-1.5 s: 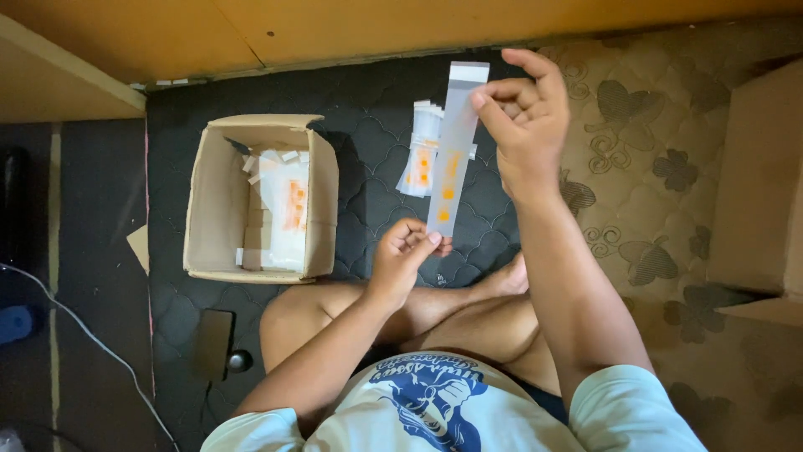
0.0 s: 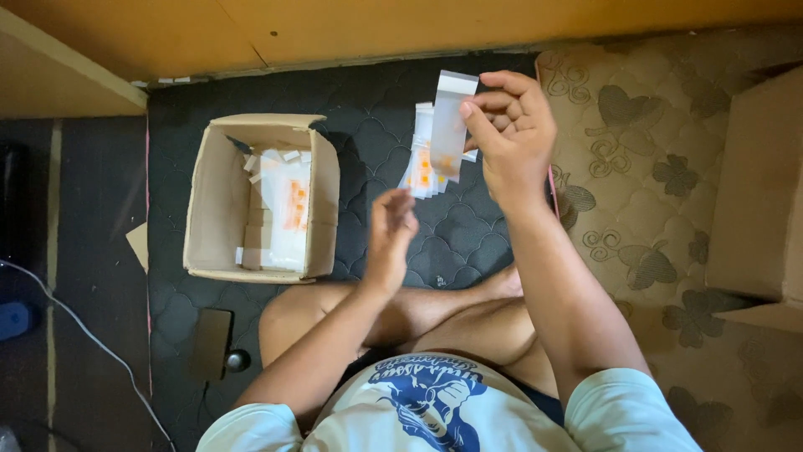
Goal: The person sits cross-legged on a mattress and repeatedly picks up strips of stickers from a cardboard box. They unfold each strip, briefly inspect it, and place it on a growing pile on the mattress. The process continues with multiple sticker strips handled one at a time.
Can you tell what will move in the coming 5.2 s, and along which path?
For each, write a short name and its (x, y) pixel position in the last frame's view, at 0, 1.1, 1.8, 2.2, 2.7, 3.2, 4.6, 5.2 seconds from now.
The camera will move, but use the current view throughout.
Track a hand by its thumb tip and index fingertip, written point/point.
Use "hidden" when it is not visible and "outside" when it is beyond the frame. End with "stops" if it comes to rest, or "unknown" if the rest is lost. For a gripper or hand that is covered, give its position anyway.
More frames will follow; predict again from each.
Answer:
translucent sticker strip with orange print: (449, 128) (434, 157) (431, 156) (428, 152) (429, 147) (426, 138) (428, 156) (427, 156)
narrow folded sticker strip with orange print: (468, 154) (468, 154) (468, 154) (468, 154) (468, 154) (468, 154) (457, 145) (432, 141)
left hand: (414, 221)/(406, 190) (412, 87)/(414, 88) (404, 71)/(411, 74) (402, 65)/(406, 68) (406, 69)/(410, 70) (413, 88)/(417, 88) (416, 185)/(416, 180) (414, 185)/(413, 181)
right hand: (468, 112)/(488, 80) (446, 177)/(437, 165) (446, 233)/(435, 200) (446, 250)/(436, 216) (448, 241)/(439, 210) (434, 203)/(434, 210) (487, 171)/(486, 151) (461, 165)/(457, 144)

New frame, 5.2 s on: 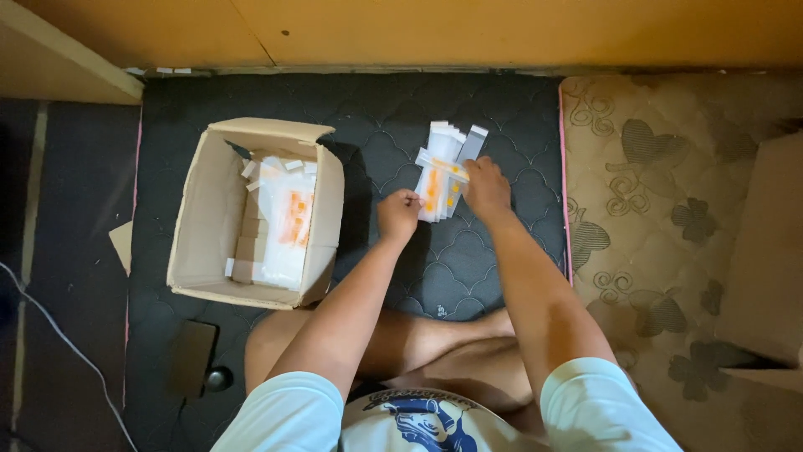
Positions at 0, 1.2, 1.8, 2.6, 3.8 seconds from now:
translucent sticker strip with orange print: (434, 176) (433, 152) stops
translucent sticker strip with orange print: hidden hidden hidden (247, 213) (438, 184)
left hand: (419, 204)/(419, 200) (273, 248)/(263, 239) (290, 253)/(284, 242) (224, 239)/(223, 223) (385, 170)/(385, 170)
right hand: (468, 187)/(466, 166) (278, 217)/(273, 213) (279, 205)/(286, 207) (270, 192)/(279, 186) (494, 181)/(495, 181)

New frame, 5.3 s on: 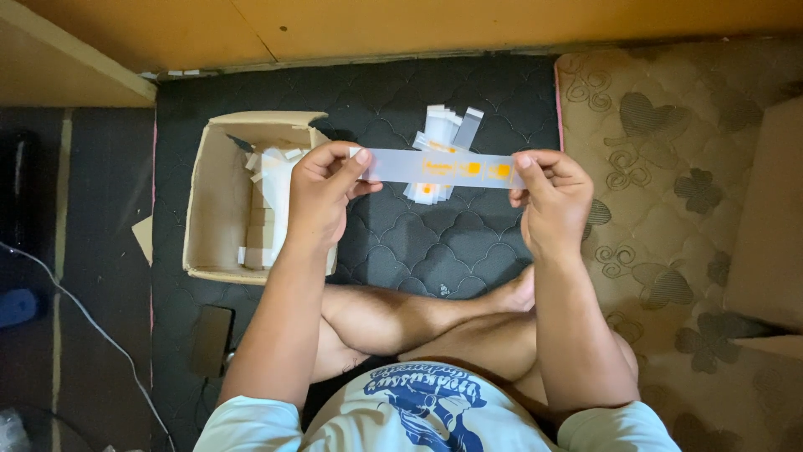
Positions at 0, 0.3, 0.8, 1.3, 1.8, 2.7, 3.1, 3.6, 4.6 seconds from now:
translucent sticker strip with orange print: (439, 168) (446, 170) (463, 174) (502, 179) (487, 186) (446, 169) (449, 169) (449, 170) (446, 176)
left hand: (364, 152)/(363, 154) (366, 157)/(366, 155) (369, 162)/(368, 158) (418, 178)/(418, 172) (404, 175)/(402, 172) (356, 159)/(355, 157) (358, 160)/(357, 158) (359, 162)/(360, 160) (362, 178)/(361, 167)
right hand: (522, 156)/(523, 155) (531, 156)/(534, 154) (566, 159)/(566, 156) (436, 181)/(438, 183) (466, 184)/(467, 184) (529, 172)/(519, 176) (532, 170)/(520, 176) (532, 171)/(527, 170) (552, 182)/(530, 170)

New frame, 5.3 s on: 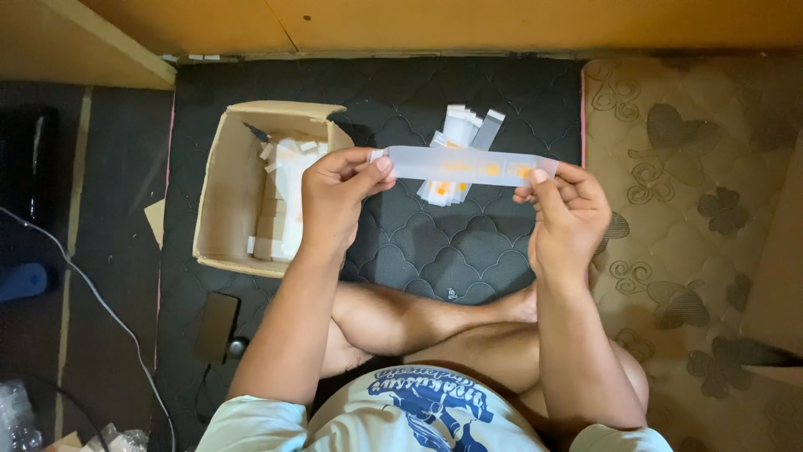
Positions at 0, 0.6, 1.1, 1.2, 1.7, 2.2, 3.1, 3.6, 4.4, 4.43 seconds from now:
translucent sticker strip with orange print: (464, 166) (484, 168) (523, 196) (527, 201) (529, 208) (522, 202) (461, 206) (479, 200) (427, 172) (430, 171)
left hand: (385, 162)/(378, 152) (397, 166)/(394, 156) (437, 193)/(434, 183) (437, 194)/(434, 184) (436, 197)/(433, 187) (430, 194)/(427, 183) (439, 212)/(441, 201) (400, 193)/(399, 185) (361, 170)/(359, 166) (362, 170)/(360, 165)
right hand: (541, 175)/(553, 164) (561, 182)/(560, 159) (463, 196)/(464, 199) (467, 196)/(466, 201) (486, 202)/(471, 204) (483, 198)/(483, 186) (474, 192)/(472, 192) (516, 194)/(518, 191) (538, 181)/(529, 192) (531, 183)/(520, 196)

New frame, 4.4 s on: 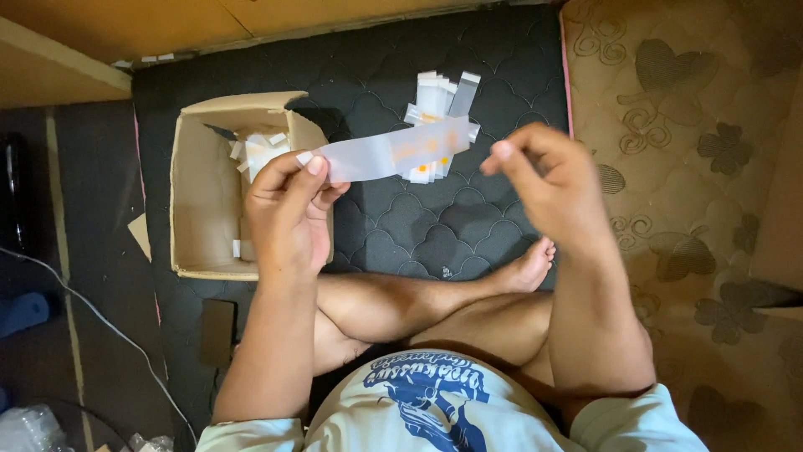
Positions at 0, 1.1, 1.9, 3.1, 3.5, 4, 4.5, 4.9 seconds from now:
translucent sticker strip with orange print: (389, 153) (459, 154) (429, 180) (439, 177) (434, 199) (428, 178) (422, 168) (428, 164)
left hand: (313, 164)/(311, 159) (426, 236)/(416, 222) (420, 173)/(417, 166) (420, 178)/(419, 167) (422, 177)/(422, 173) (342, 144)/(342, 142) (311, 136)/(314, 133) (322, 139)/(321, 132)
right hand: (500, 150)/(490, 167) (472, 136)/(465, 144) (451, 187)/(435, 146) (456, 172)/(449, 170) (443, 189)/(436, 186) (488, 176)/(483, 175) (513, 167)/(511, 157) (517, 170)/(518, 158)

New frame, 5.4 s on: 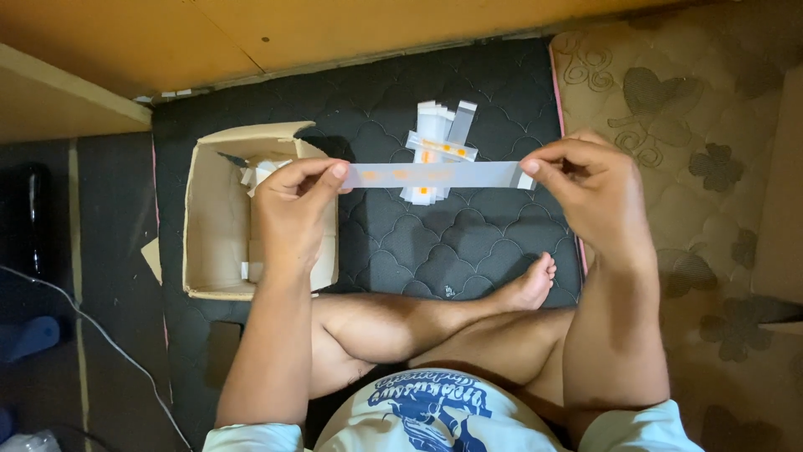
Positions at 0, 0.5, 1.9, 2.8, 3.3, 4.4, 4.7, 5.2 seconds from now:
translucent sticker strip with orange print: (435, 175) (441, 153) (443, 149) (464, 183) (462, 200) (423, 147) (420, 134) (423, 139)
left hand: (345, 167)/(341, 162) (337, 163)/(339, 161) (340, 159)/(338, 154) (390, 209)/(394, 173) (453, 172)/(455, 170) (393, 73)/(393, 83) (394, 49)/(392, 60) (399, 53)/(397, 70)
right hand: (523, 168)/(529, 160) (543, 144)/(539, 143) (540, 142)/(553, 136) (507, 143)/(513, 129) (474, 163)/(483, 123) (438, 227)/(437, 222) (431, 242)/(430, 236) (430, 243)/(430, 237)

